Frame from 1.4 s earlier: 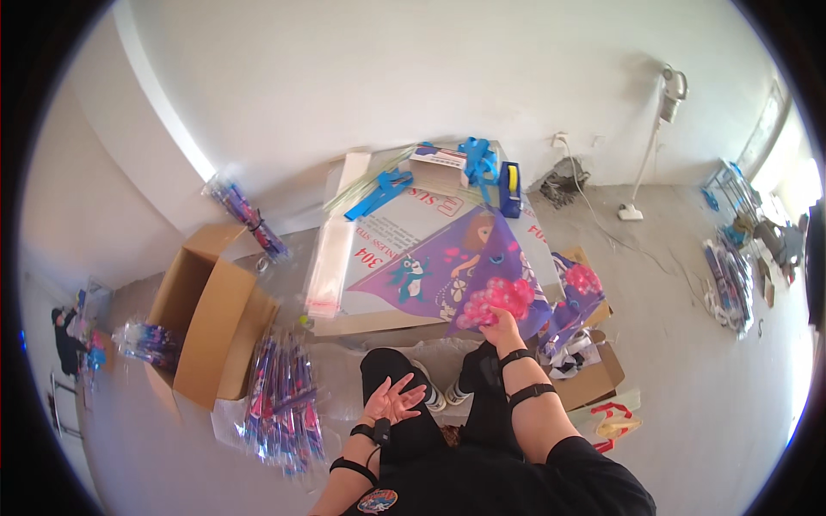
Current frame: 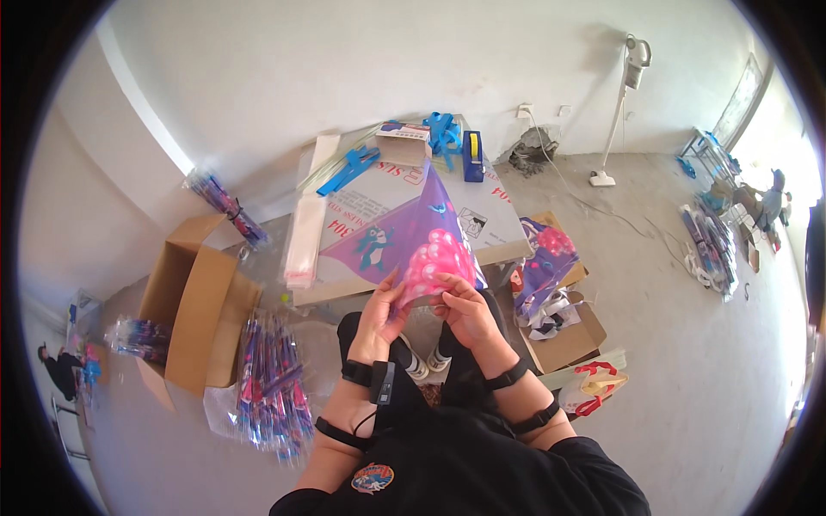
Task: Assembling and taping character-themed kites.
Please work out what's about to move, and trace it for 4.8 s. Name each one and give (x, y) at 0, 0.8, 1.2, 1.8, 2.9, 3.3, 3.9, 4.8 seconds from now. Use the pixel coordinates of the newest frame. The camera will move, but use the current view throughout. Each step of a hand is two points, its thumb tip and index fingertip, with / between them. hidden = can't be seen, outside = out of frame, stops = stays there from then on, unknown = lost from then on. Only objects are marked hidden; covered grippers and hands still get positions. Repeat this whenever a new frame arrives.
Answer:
purple princess kite: (423, 243) (369, 193) (396, 225) (384, 244) (377, 227) stops
left hand: (397, 279)/(397, 267) (247, 292)/(241, 262) (260, 309)/(259, 293) (270, 263)/(270, 257) (372, 265)/(362, 247) (370, 260)/(359, 243) (356, 272)/(346, 254) unknown
right hand: (445, 296)/(438, 279) (497, 232)/(479, 223) (490, 218)/(481, 219) (460, 254)/(461, 251) (466, 241)/(469, 225) (465, 234)/(470, 218) (469, 235)/(476, 217) (364, 166)/(364, 165)

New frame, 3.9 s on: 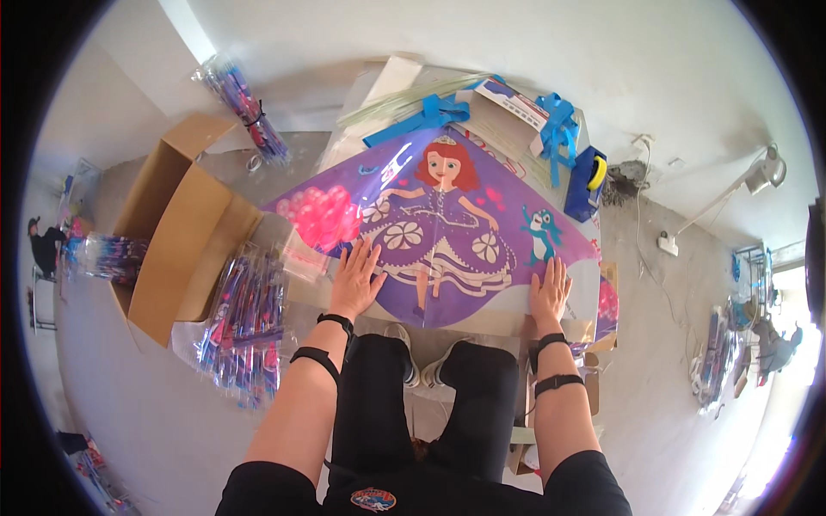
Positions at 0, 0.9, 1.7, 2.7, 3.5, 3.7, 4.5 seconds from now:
blue ribbon strip: (430, 115) (424, 118) (479, 198) (443, 479) outside outside outside
right hand: (537, 277)/(554, 260) (442, 122)/(442, 119) (538, 235)/(545, 230) (477, 467)/(481, 454) (458, 467)/(468, 442) (464, 493)/(471, 474) (486, 454)/(486, 448)

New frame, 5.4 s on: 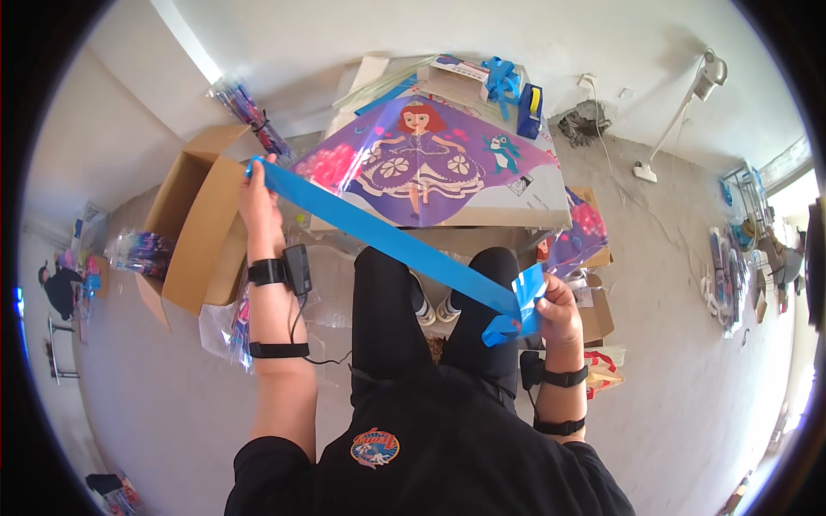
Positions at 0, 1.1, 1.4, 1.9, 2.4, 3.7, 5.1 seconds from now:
blue ribbon strip: (381, 236) (401, 196) (397, 96) (371, 85) (393, 41) (401, 83) (401, 83)
blue ribbon strip: (527, 297) (462, 219) (445, 230) (439, 226) (434, 225) (451, 252) (460, 269)
blue ribbon strip: hidden hidden hidden hidden hidden (424, 243) (430, 272)
left hand: (257, 160)/(264, 158) (396, 144)/(403, 143) (362, 37)/(364, 39) (348, 17)/(347, 14) (368, 22)/(370, 22) (429, 243)/(432, 246) (422, 266)/(421, 267)
right hand: (540, 302)/(534, 289) (468, 204)/(465, 202) (451, 216)/(450, 216) (443, 218)/(445, 218) (438, 219)/(440, 217) (453, 246)/(453, 246) (469, 267)/(467, 269)

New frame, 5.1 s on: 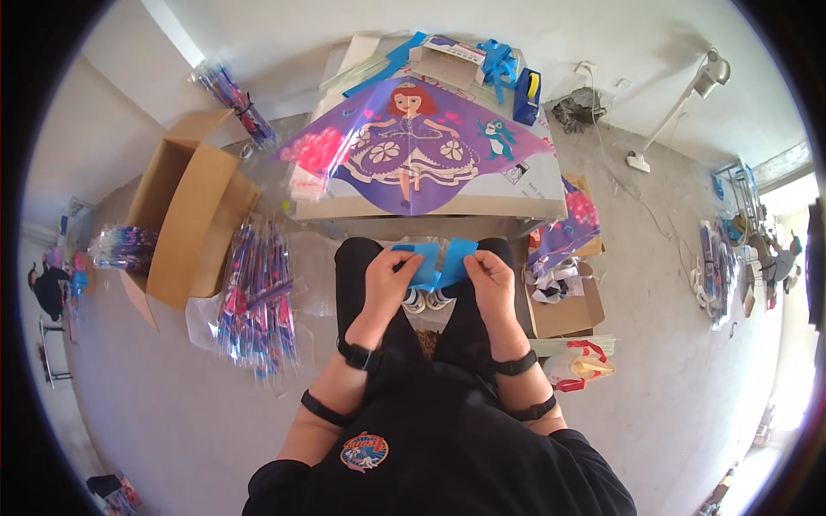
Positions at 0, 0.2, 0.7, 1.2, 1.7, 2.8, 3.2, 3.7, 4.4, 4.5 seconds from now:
blue ribbon strip: (456, 262) (446, 247) (423, 236) (422, 228) (423, 228) (421, 232) (418, 228) (419, 234) stops
blue ribbon strip: (423, 264) (415, 281) (417, 271) hidden hidden hidden hidden hidden hidden hidden
right hand: (465, 260)/(463, 262) (452, 240)/(452, 239) (425, 227)/(434, 223) (425, 227)/(429, 225) (427, 228)/(429, 220) (427, 231)/(426, 220) (487, 170)/(486, 169) (535, 114)/(538, 116) (536, 127)/(540, 127) (533, 137)/(535, 136)

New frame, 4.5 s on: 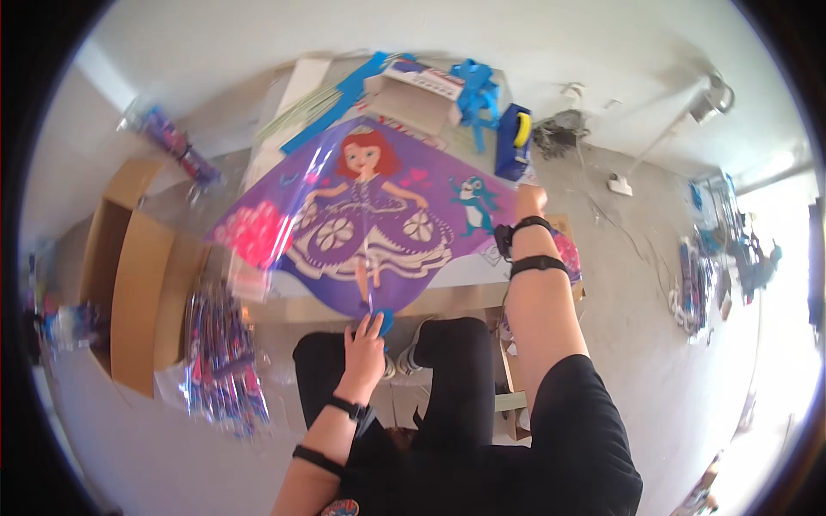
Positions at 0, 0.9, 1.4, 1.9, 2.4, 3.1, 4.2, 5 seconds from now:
blue ribbon strip: (385, 322) (392, 312) (393, 311) (396, 311) (395, 313) (395, 307) (389, 311) (389, 311)
blue ribbon strip: hidden hidden hidden hidden hidden hidden (375, 336) (370, 317)
left hand: (380, 348)/(379, 345) (384, 329)/(386, 327) (385, 326)/(389, 309) (382, 335)/(388, 327) (382, 335)/(387, 327) (389, 330)/(387, 328) (384, 343)/(380, 346) (354, 333)/(362, 307)
right hand: (521, 184)/(523, 182) (395, 292)/(397, 285) (395, 294)/(407, 285) (402, 289)/(411, 281) (393, 291)/(402, 295) (390, 295)/(411, 278) (383, 333)/(384, 330) (375, 303)/(386, 301)

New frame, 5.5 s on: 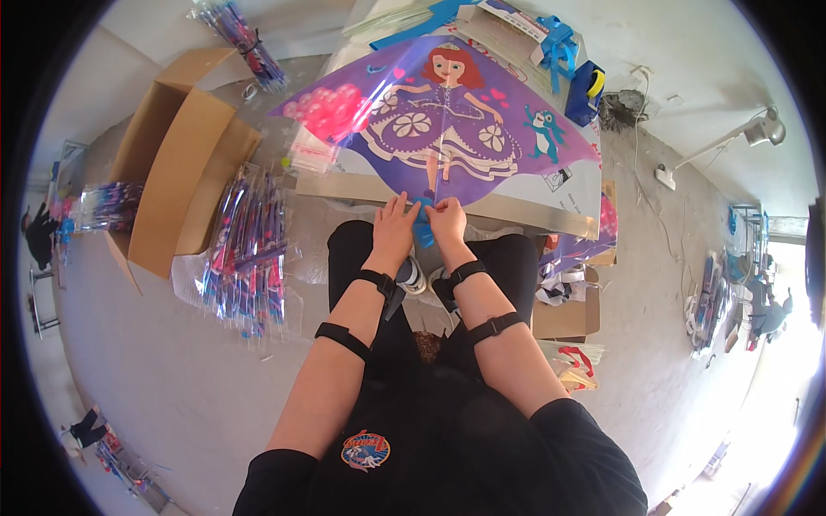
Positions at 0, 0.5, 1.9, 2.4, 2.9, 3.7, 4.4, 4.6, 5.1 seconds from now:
right hand: (426, 208)/(438, 208) (429, 227)/(427, 205) (430, 224)/(434, 199) (590, 135)/(593, 134) (584, 111)/(583, 115) (589, 123)/(591, 126) (468, 175)/(466, 174) (436, 192)/(436, 189) (429, 196)/(438, 191)

